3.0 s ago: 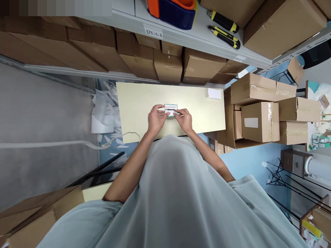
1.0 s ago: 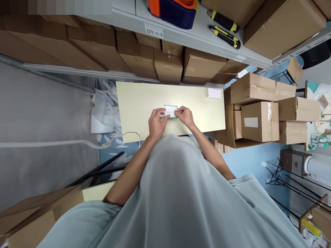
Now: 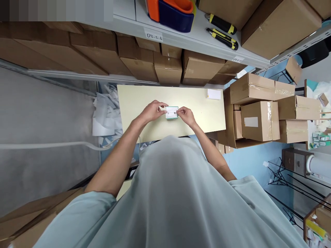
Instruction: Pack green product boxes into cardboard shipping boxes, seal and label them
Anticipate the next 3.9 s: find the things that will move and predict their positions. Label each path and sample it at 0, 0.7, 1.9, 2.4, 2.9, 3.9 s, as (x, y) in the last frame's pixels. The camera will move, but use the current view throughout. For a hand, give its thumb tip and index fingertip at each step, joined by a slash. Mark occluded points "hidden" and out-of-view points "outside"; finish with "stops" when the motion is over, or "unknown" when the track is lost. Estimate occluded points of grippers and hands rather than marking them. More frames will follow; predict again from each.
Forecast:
green and white product box: (172, 112) (172, 112) (170, 115) (173, 116) (166, 115) (166, 120)
left hand: (167, 112)/(168, 106) (170, 114)/(165, 104) (170, 119)/(169, 112) (170, 120)/(172, 111) (166, 119)/(167, 116) (167, 122)/(165, 122)
right hand: (176, 111)/(178, 113) (175, 110)/(177, 112) (171, 110)/(171, 110) (174, 111)/(174, 112) (171, 116)/(172, 117) (168, 112)/(169, 115)

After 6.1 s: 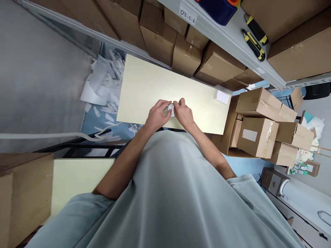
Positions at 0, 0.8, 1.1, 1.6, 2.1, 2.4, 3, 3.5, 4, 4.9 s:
green and white product box: (171, 110) (173, 111) (173, 113) (173, 112) (176, 112) (177, 112) (178, 114) (180, 113) (181, 111) (181, 110)
left hand: (170, 109)/(173, 103) (172, 112)/(172, 109) (172, 113)/(172, 109) (173, 117)/(174, 113) (176, 118)/(176, 110) (177, 118)/(180, 109) (173, 113)/(173, 106) (177, 109)/(177, 106) (177, 109)/(174, 109) (176, 108)/(179, 108)
right hand: (175, 107)/(174, 106) (177, 109)/(174, 105) (176, 109)/(173, 107) (176, 108)/(173, 106) (178, 116)/(175, 107) (180, 116)/(176, 115) (181, 112)/(184, 114) (181, 119)/(181, 115) (187, 114)/(182, 112) (184, 106)/(186, 110)

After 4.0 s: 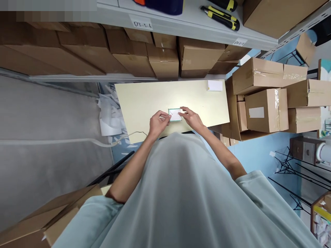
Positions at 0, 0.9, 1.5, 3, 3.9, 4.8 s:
green and white product box: (175, 114) (174, 114) (173, 113) (175, 113) (169, 110) (163, 113)
left hand: (170, 115)/(167, 116) (168, 114)/(172, 113) (168, 113)/(171, 113) (175, 119)/(178, 107) (158, 106)/(154, 99) (165, 123)/(163, 119)
right hand: (182, 116)/(176, 115) (175, 110)/(180, 112) (173, 110)/(180, 113) (184, 119)/(186, 119) (185, 112)/(187, 109) (160, 99)/(162, 95)

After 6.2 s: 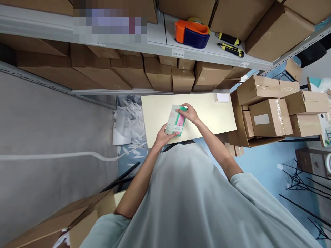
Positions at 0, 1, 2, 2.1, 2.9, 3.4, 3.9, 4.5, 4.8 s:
green and white product box: (176, 121) (179, 118) (159, 120) (159, 120) (160, 112) (155, 107) stops
left hand: (179, 132)/(173, 124) (187, 120)/(185, 120) (161, 125)/(150, 118) (158, 125)/(148, 118) (141, 116)/(141, 117) (123, 143)/(122, 143) (150, 229)/(142, 230) outside outside
right hand: (174, 110)/(180, 108) (187, 100)/(186, 100) (149, 115)/(150, 107) (146, 115)/(147, 107) (142, 101)/(145, 95) (149, 112)/(151, 103) (151, 160)/(148, 157) outside outside

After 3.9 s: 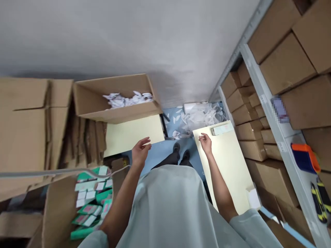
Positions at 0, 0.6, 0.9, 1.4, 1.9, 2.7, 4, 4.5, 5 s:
cardboard shipping box with white label: (28, 127) (28, 127) (28, 127) hidden hidden (72, 203) (200, 247) (217, 244) (204, 247)
left hand: (151, 145)/(149, 139) outside outside outside unknown
right hand: (200, 137)/(200, 135) (29, 176)/(43, 164) outside outside unknown

